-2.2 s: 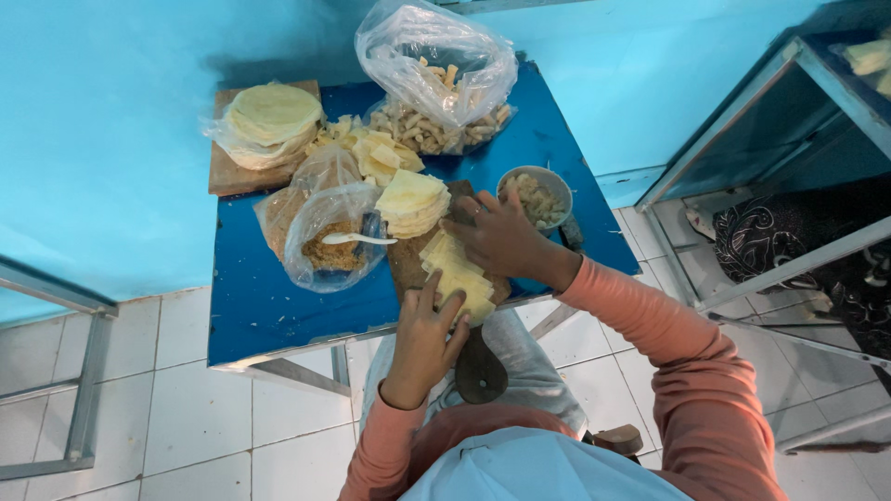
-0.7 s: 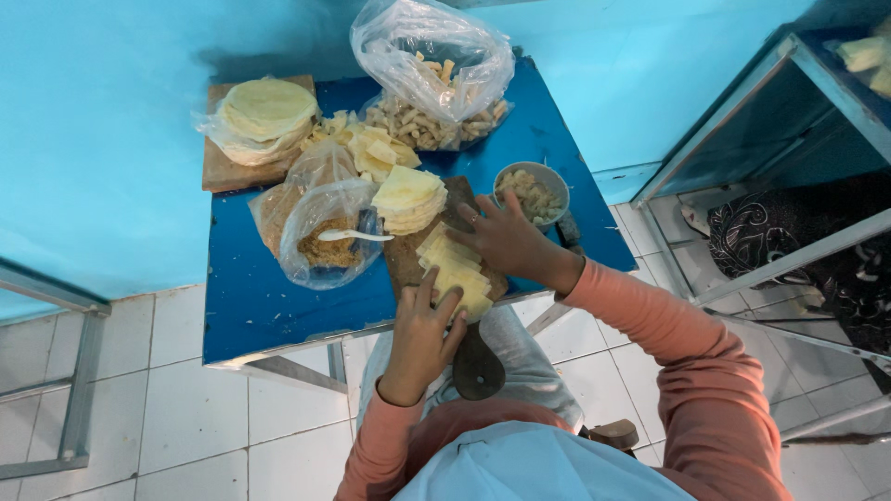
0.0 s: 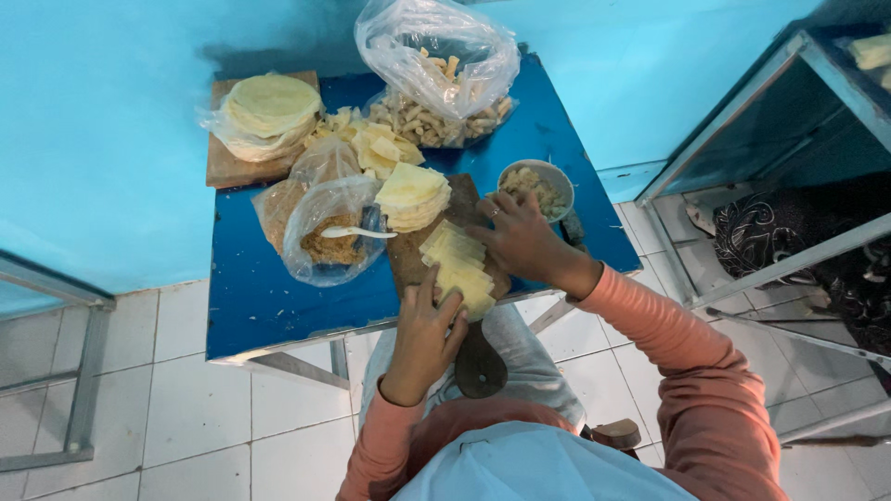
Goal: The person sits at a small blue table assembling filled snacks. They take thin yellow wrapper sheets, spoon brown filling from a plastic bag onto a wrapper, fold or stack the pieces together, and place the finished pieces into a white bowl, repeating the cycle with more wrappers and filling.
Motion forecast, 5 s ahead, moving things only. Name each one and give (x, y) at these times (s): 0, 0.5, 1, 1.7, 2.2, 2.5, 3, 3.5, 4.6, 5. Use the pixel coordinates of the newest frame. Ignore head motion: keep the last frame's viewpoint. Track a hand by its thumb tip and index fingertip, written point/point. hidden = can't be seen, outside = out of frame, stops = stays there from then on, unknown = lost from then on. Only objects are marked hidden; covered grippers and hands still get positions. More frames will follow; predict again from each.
white plastic spoon: (356, 232) (356, 232) (356, 232) (356, 232) (355, 230) (340, 226) (346, 225) (352, 224) (453, 232) (491, 284)
left hand: (464, 314)/(460, 295) (459, 312)/(456, 299) (456, 312)/(455, 300) (454, 316)/(457, 298) (456, 312)/(458, 295) (459, 311)/(458, 295) (460, 311)/(460, 293) (460, 311)/(460, 294) (449, 319)/(433, 306) (439, 311)/(434, 304)
right hand: (488, 257)/(465, 234) (489, 267)/(465, 238) (489, 290)/(464, 246) (485, 284)/(458, 278) (404, 247)/(391, 229) (374, 232)/(341, 201) (362, 217)/(353, 194) (363, 217)/(358, 200) (482, 221)/(482, 203) (521, 278)/(527, 263)

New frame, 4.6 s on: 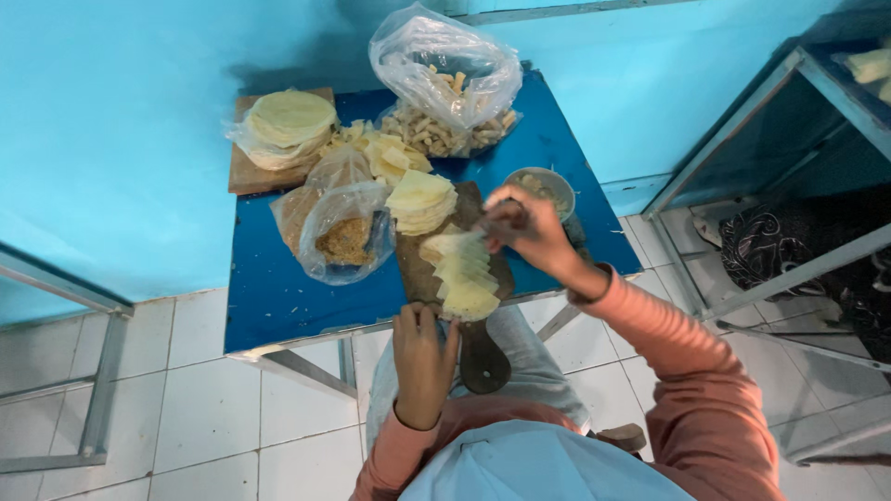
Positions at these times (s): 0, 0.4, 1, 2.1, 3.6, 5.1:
white plastic spoon: (459, 239) (497, 291) (478, 301) (373, 244) (492, 290) (358, 243)
left hand: (456, 324)/(440, 311) (446, 316)/(441, 310) (444, 308)/(439, 307) (450, 315)/(444, 307) (451, 318)/(454, 302) (447, 316)/(442, 293)
right hand: (488, 229)/(488, 212) (526, 285)/(532, 271) (513, 319)/(519, 309) (389, 233)/(383, 220) (520, 286)/(523, 280) (433, 250)/(422, 215)

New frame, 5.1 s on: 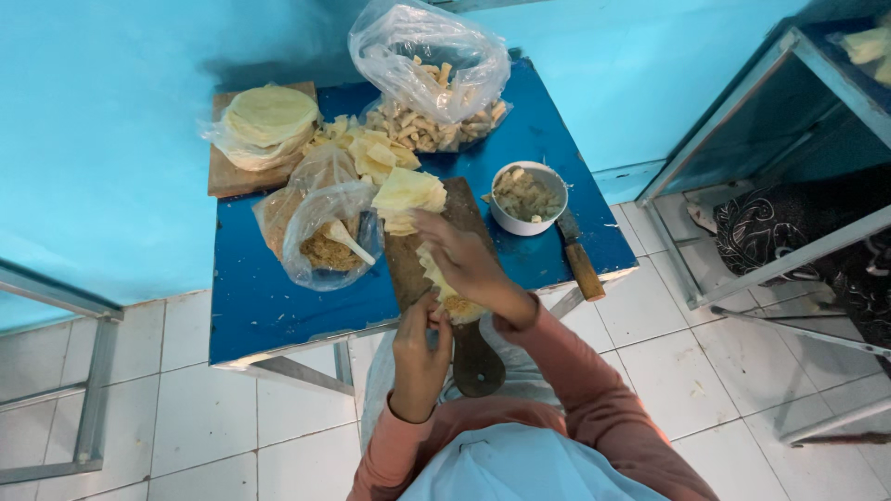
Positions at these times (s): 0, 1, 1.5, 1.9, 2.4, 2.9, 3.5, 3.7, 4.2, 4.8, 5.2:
thin yellow wrapper sheet: (461, 306) (463, 308) (457, 305) (458, 307) (457, 304) (452, 299) (449, 293) (445, 286) (440, 283) (445, 284) (448, 284)
left hand: (441, 314)/(435, 291) (451, 314)/(451, 304) (450, 317)/(449, 303) (452, 323)/(453, 308) (449, 315)/(450, 307) (449, 312)/(451, 302) (447, 303)/(445, 295) (444, 299)/(443, 293) (442, 296)/(440, 291) (437, 297)/(421, 264) (454, 289)/(435, 262)
right hand: (425, 247)/(412, 212) (481, 307)/(492, 269) (464, 320)/(466, 287) (473, 323)/(461, 289) (464, 313)/(459, 278) (462, 314)/(451, 282) (462, 297)/(446, 268) (459, 298)/(446, 270) (460, 291)/(443, 273) (458, 268)/(459, 242) (465, 284)/(460, 246)

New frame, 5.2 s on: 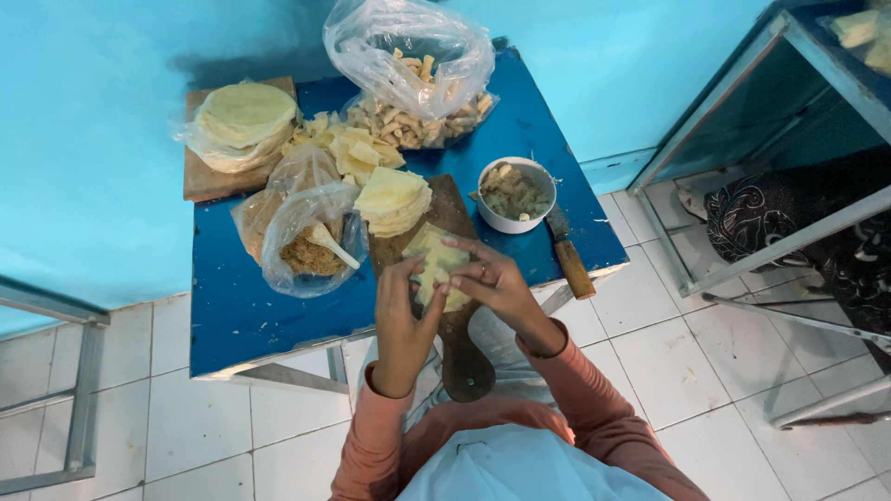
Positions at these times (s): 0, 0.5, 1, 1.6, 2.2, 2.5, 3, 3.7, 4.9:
white plastic spoon: (331, 245) (331, 245) (331, 245) (331, 245) (342, 254) (347, 258) (354, 264) (377, 260) (481, 266)
clear plastic bag of brown filling: (302, 231) (302, 231) (302, 231) (311, 243) (320, 265) (327, 263) stops
left hand: (444, 288)/(424, 261) (397, 288)/(377, 266) (303, 275)/(262, 270) (287, 281)/(293, 289) (319, 314)/(295, 311) (350, 321)/(323, 313) (364, 312)/(313, 289) (348, 311)/(316, 296) (440, 310)/(428, 303)
right hand: (456, 281)/(449, 243) (477, 196)/(467, 155) (387, 230)/(371, 189) (346, 214)/(305, 164) (368, 289)/(353, 272) (375, 317)/(350, 283) (374, 274)/(359, 246) (395, 253)/(390, 237) (519, 253)/(528, 247)

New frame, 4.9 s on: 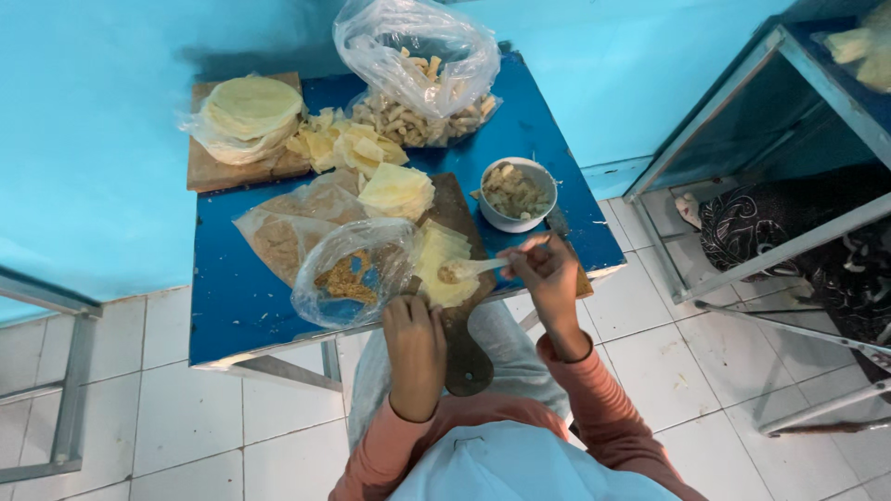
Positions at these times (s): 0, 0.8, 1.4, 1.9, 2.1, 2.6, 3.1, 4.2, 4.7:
white plastic spoon: (479, 266) (469, 288) (465, 293) (368, 261) stops
left hand: (437, 308)/(426, 300) (423, 303)/(418, 289) (423, 305)/(418, 297) (432, 308)/(433, 300) (436, 311)/(437, 301) (435, 316)/(439, 302) (438, 314)/(440, 301) (446, 325)/(438, 305) (431, 304)/(432, 294)
right hand: (517, 254)/(526, 248) (507, 293)/(515, 289) (514, 308)/(521, 314) (435, 261)/(428, 238) (471, 297)/(476, 261) (466, 293)/(469, 263) (458, 296)/(469, 273) (452, 308)/(447, 284) (448, 297)/(438, 267)

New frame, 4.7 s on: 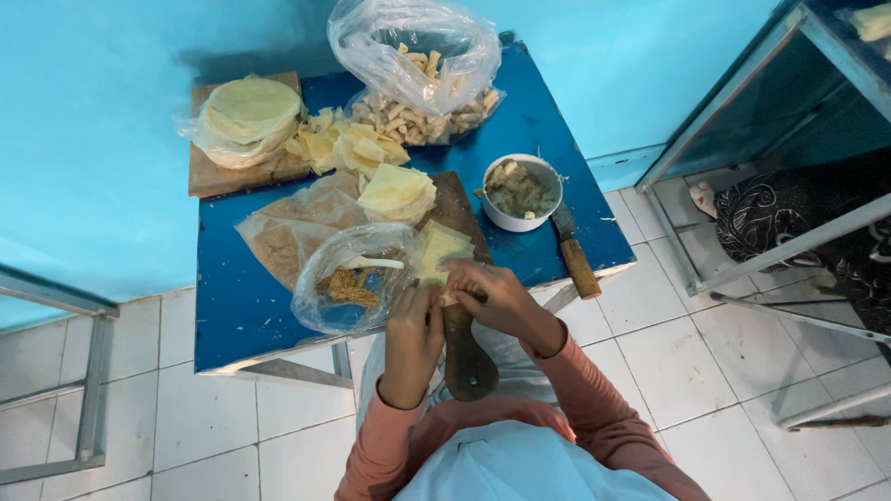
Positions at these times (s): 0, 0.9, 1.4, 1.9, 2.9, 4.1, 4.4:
thin yellow wrapper sheet: (444, 295) (442, 298) (443, 297) (445, 290) (433, 280) (440, 279) (445, 284)
left hand: (437, 303)/(438, 293) (437, 314)/(435, 310) (435, 322)/(440, 308) (440, 305)/(440, 294) (432, 292)/(430, 285) (446, 288)/(426, 265) (437, 288)/(422, 263)
right hand: (455, 295)/(443, 265) (455, 301)/(441, 274) (452, 294)/(440, 266) (455, 297)/(440, 266) (440, 289)/(432, 262) (459, 279)/(455, 235) (458, 284)/(451, 238)

